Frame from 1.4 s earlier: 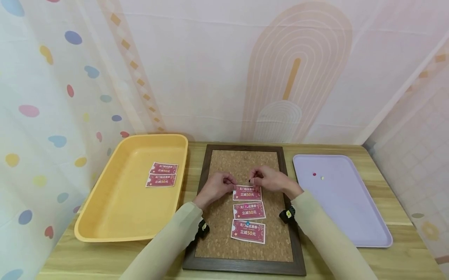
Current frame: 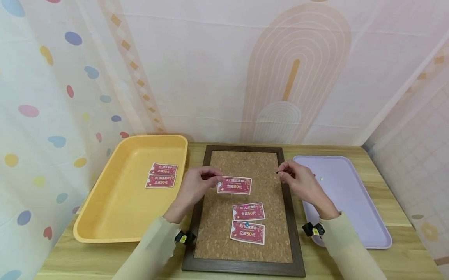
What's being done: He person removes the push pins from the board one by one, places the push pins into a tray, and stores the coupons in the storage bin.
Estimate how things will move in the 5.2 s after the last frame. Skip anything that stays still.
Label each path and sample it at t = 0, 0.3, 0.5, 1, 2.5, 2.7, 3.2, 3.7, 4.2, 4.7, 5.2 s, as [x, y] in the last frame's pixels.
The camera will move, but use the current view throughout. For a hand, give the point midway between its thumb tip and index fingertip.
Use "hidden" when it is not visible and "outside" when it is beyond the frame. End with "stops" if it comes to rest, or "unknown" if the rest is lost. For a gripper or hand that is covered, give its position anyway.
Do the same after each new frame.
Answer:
pink coupon: [234, 185] [229, 183] [226, 180] [213, 180] [176, 179] [171, 179] [163, 180] [155, 184] [155, 185] stops
black push pin: [277, 172] [283, 172] [287, 172] [298, 171] [318, 175] [321, 177] [322, 178] [321, 182] [321, 186] stops
left hand: [212, 177] [206, 175] [203, 173] [190, 173] [152, 172] [148, 171] [142, 172] [133, 176] [134, 178] [136, 181] [135, 177]
right hand: [268, 173] [274, 172] [277, 172] [289, 172] [308, 176] [311, 176] [312, 177] [311, 181] [311, 186] stops

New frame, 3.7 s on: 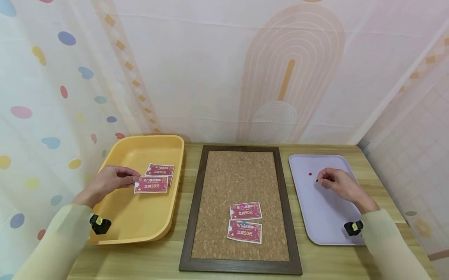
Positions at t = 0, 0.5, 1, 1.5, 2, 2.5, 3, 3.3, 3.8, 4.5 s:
left hand: [130, 177] [131, 179] [133, 182] [131, 178] [129, 162] [147, 168] [170, 181] [185, 187] [206, 198] [219, 203]
right hand: [307, 180] [307, 184] [306, 185] [306, 184] [305, 182] [296, 179] [286, 180] [277, 182] [264, 188] [244, 202]

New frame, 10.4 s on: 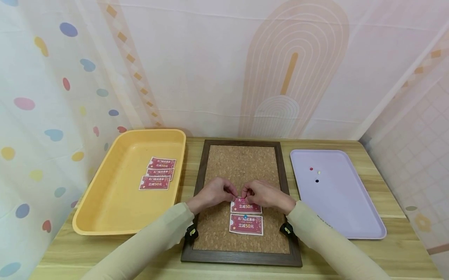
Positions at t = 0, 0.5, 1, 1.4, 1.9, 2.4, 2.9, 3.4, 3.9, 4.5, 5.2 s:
pink coupon: [246, 205] [246, 205] [246, 205] [246, 205] [246, 205] [246, 205] [246, 205] [247, 205] [246, 204] [242, 197] [229, 189]
pink push pin: [244, 199] [244, 199] [245, 199] [245, 199] [245, 199] [245, 199] [245, 199] [246, 198] [249, 193] [259, 184] [271, 180]
left hand: [226, 197] [226, 197] [226, 197] [226, 198] [226, 198] [226, 197] [226, 197] [226, 197] [225, 196] [224, 191] [208, 182]
right hand: [235, 198] [235, 199] [235, 199] [235, 199] [233, 199] [234, 199] [235, 198] [235, 198] [240, 191] [248, 183] [261, 181]

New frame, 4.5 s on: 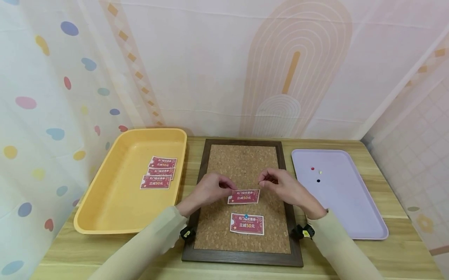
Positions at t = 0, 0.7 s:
pink coupon: [243, 197] [230, 189]
pink push pin: [260, 184] [272, 180]
left hand: [224, 190] [209, 182]
right hand: [249, 182] [262, 180]

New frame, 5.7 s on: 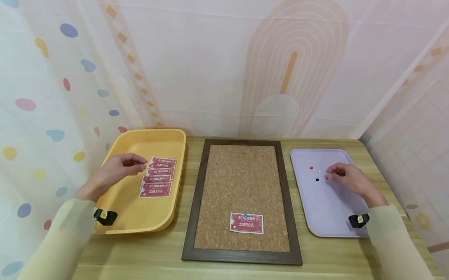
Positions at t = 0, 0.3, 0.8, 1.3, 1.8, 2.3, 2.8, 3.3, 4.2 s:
left hand: [138, 165] [153, 165] [180, 173] [202, 189] [220, 205] [224, 214] [224, 218] [223, 220] [228, 212]
right hand: [315, 174] [313, 170] [304, 171] [291, 179] [273, 193] [254, 204] [240, 213] [235, 215] [237, 215]

